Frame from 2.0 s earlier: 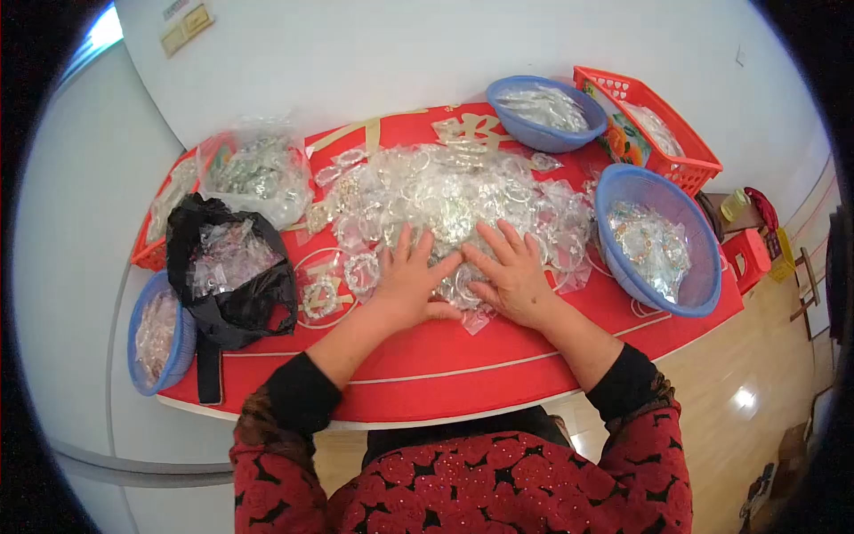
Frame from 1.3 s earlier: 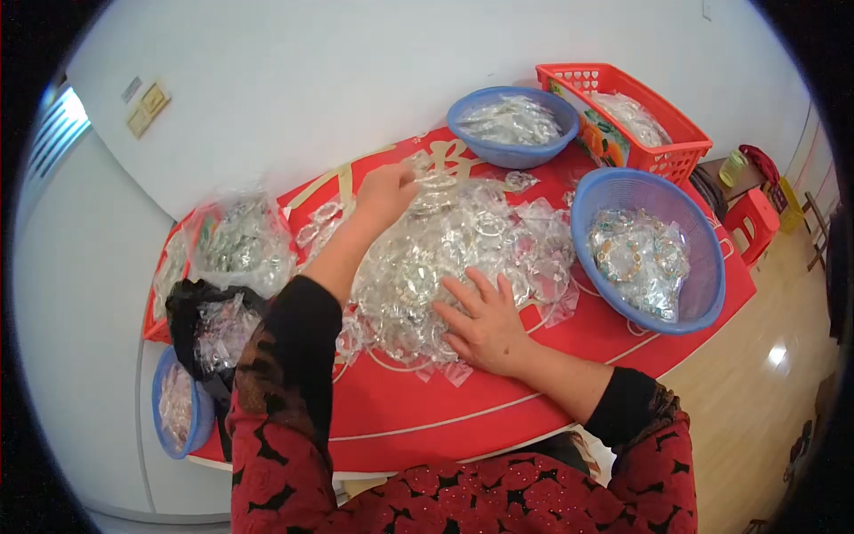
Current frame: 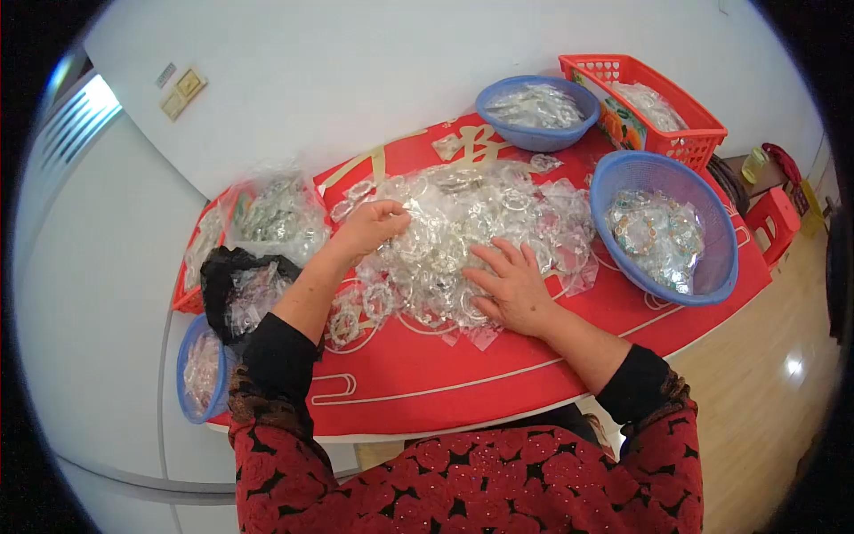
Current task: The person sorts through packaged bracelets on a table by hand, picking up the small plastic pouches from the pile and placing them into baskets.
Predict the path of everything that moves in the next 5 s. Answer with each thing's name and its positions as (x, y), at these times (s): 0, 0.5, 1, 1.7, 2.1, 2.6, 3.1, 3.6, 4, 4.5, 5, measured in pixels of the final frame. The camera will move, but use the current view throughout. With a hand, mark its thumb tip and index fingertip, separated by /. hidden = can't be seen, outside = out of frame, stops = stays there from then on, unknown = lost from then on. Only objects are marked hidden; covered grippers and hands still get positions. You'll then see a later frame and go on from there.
clear pouch with silver bangle: (419, 222) (433, 225) (466, 231) (466, 226) (572, 70) hidden hidden hidden hidden hidden hidden
clear pouch with silver bracelet: hidden hidden (411, 256) (425, 276) (379, 252) (414, 279) (420, 272) (383, 286) (391, 280) (416, 280) (405, 284)
left hand: (407, 218)/(407, 222) (414, 223)/(410, 224) (410, 261)/(407, 246) (419, 265)/(420, 261) (395, 259)/(395, 254) (397, 272)/(391, 259) (407, 279)/(408, 275) (367, 277)/(372, 266) (378, 282)/(376, 270) (399, 293)/(401, 279) (402, 300)/(399, 305)
right hand: (481, 302)/(471, 272) (454, 234)/(460, 223) (484, 227)/(487, 230) (477, 225)/(475, 236) (566, 48)/(564, 52) (432, 282)/(433, 282) (438, 262)/(435, 260) (494, 212)/(494, 199) (475, 235)/(471, 216) (436, 271)/(436, 274) (430, 274)/(428, 278)

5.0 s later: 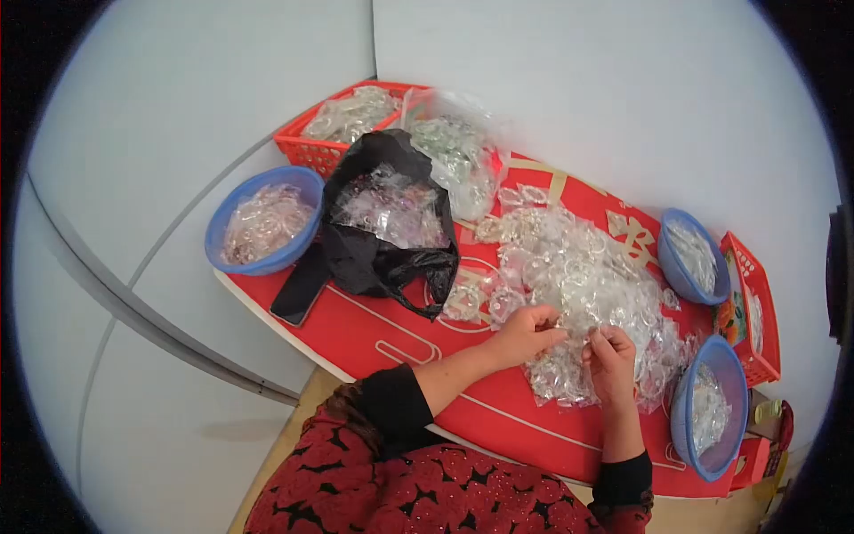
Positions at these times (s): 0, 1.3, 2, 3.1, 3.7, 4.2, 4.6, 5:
clear pouch with pale bracelet: hidden hidden (606, 242) (598, 322) (457, 119) (398, 98) hidden hidden
left hand: (565, 336)/(556, 336) (555, 219)/(556, 209) (597, 232)/(592, 230) (583, 314)/(580, 310) (434, 120)/(432, 122) (401, 110)/(398, 108) (522, 238)/(522, 236) (518, 225)/(525, 209)
right hand: (597, 332)/(593, 334) (607, 334)/(599, 338) (606, 339)/(596, 340) (619, 334)/(608, 336) stops

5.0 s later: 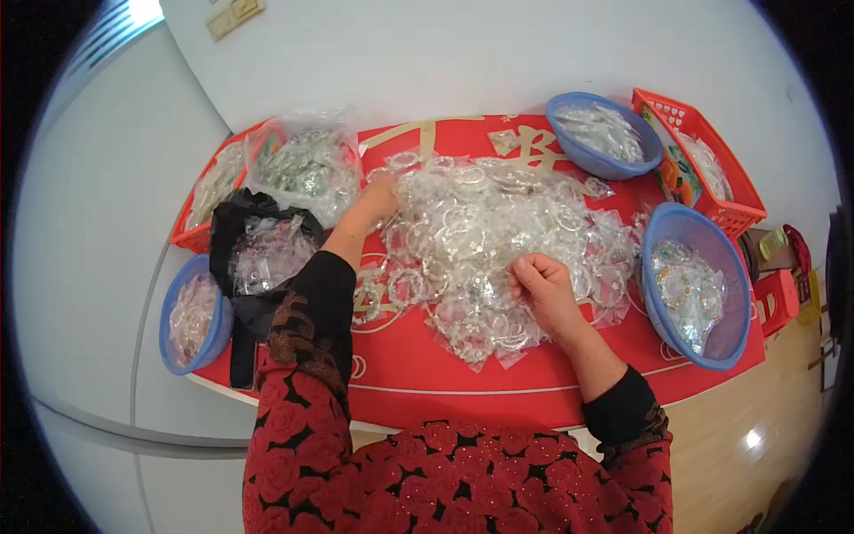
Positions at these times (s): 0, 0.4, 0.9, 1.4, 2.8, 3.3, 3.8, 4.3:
gold and white beaded bracelet: hidden (389, 166) (477, 265) (536, 260) (464, 318) (477, 325) (444, 316) (432, 312)
small pouch with beaded bracelet: hidden (398, 175) (460, 265) (383, 230) (368, 238) stops
left hand: (395, 200)/(396, 181) (392, 175)/(388, 159) (469, 275)/(470, 246) (409, 258)/(400, 234) (441, 311)/(459, 302) (453, 318)/(465, 316) (422, 295)/(442, 300) (408, 294)/(428, 295)
right hand: (520, 261)/(511, 271) (520, 263)/(510, 273) (505, 277)/(501, 270) (556, 246)/(549, 240) (495, 319)/(487, 292) (502, 311)/(496, 292) (546, 326)/(542, 317) (593, 311)/(591, 295)

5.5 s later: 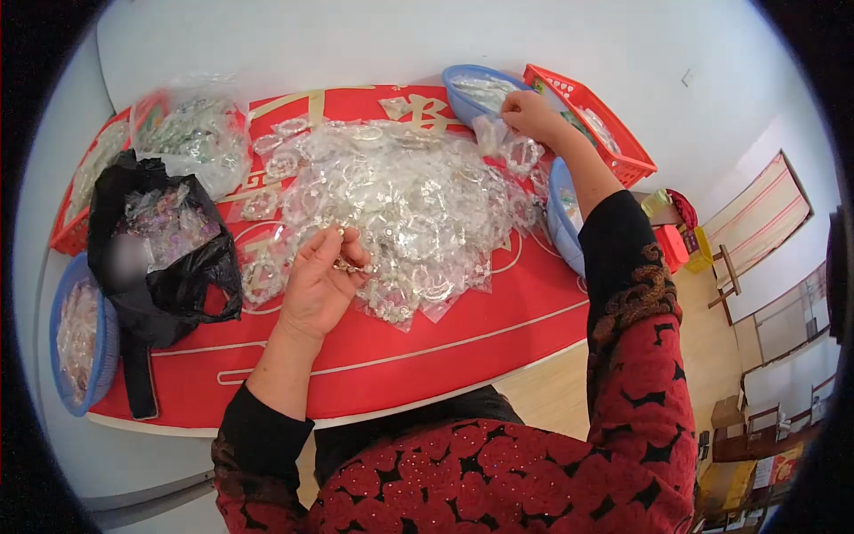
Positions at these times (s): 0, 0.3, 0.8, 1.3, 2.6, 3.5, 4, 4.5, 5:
small clear plastic pouch: hidden hidden hidden hidden (429, 129) (426, 121) (496, 178) (406, 194) (410, 220)
clear pouch with ring-shaped bracelet: (522, 152) (538, 181) (538, 181) hidden hidden hidden hidden hidden hidden
left hand: (325, 235)/(347, 235) (331, 236)/(348, 233) (326, 234)/(344, 229) (330, 236)/(346, 234) (356, 247)/(355, 232) (349, 241)/(353, 244) (359, 246)/(362, 242) (355, 245)/(354, 240) (345, 239)/(344, 243)
right hand: (504, 120)/(503, 120) (528, 145)/(533, 145) (527, 155)/(527, 157) (487, 166)/(480, 157) (446, 117)/(445, 106) (450, 125)/(445, 125) (478, 181)/(460, 185) (440, 179)/(440, 184) (498, 155)/(495, 135)

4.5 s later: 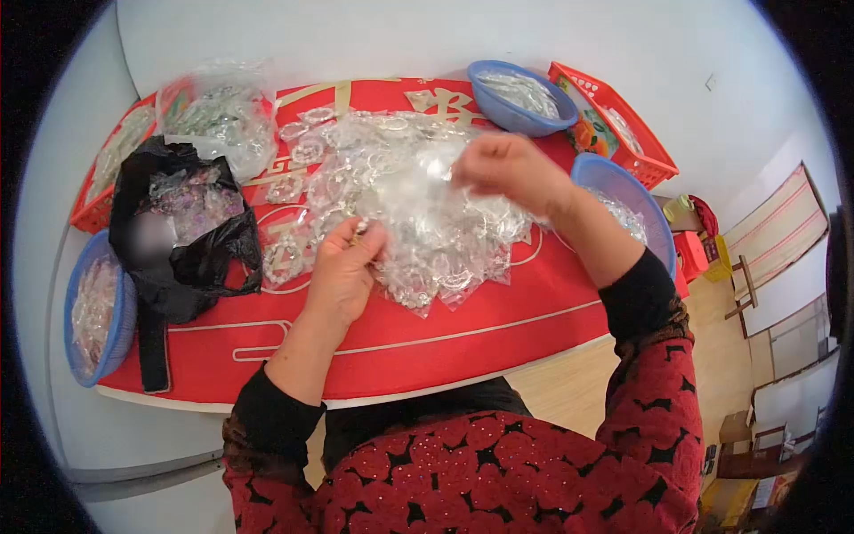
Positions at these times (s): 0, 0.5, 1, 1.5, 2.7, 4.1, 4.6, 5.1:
gold and white beaded bracelet: (367, 239) (363, 243) (382, 251) (369, 231) (369, 240) (365, 238) (362, 254) (386, 249)
small clear plastic pouch: (430, 180) (432, 206) (434, 231) (414, 240) (413, 247) (409, 256) (408, 259) (434, 271)
left hand: (378, 229)/(377, 224) (368, 223)/(367, 227) (379, 229)/(381, 231) (384, 230)/(381, 217) (380, 235)/(376, 227) (372, 236)/(378, 224) (392, 250)/(383, 232) (405, 265)/(393, 236)
right hand: (463, 167)/(463, 173) (521, 149)/(518, 129) (455, 227)/(453, 208) (448, 227)/(446, 228) (449, 230)/(448, 230) (462, 278)/(460, 264) (453, 268)/(445, 257) (422, 257)/(407, 245)

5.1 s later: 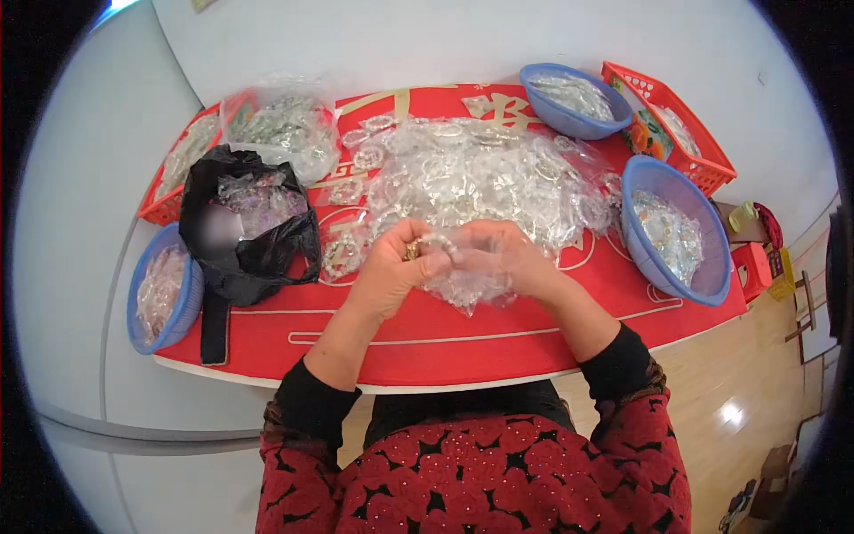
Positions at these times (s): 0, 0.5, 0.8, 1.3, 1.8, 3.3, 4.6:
gold and white beaded bracelet: (427, 248) (405, 234) (417, 231) (454, 232) (432, 252) (439, 267) (442, 288)
small clear plastic pouch: (474, 271) (440, 260) (412, 326) (409, 324) (415, 321) (437, 282) (446, 293)
left hand: (443, 264)/(435, 237) (409, 229)/(397, 217) (398, 216)/(399, 214) (392, 326)/(392, 299) (406, 325)/(400, 306) (421, 306)/(421, 298) (426, 318)/(426, 312)
right hand: (459, 257)/(448, 246) (427, 225)/(429, 234) (427, 224)/(427, 229) (458, 221)/(457, 227) (440, 249)/(438, 249) (450, 259)/(440, 259) (447, 279)/(454, 280)

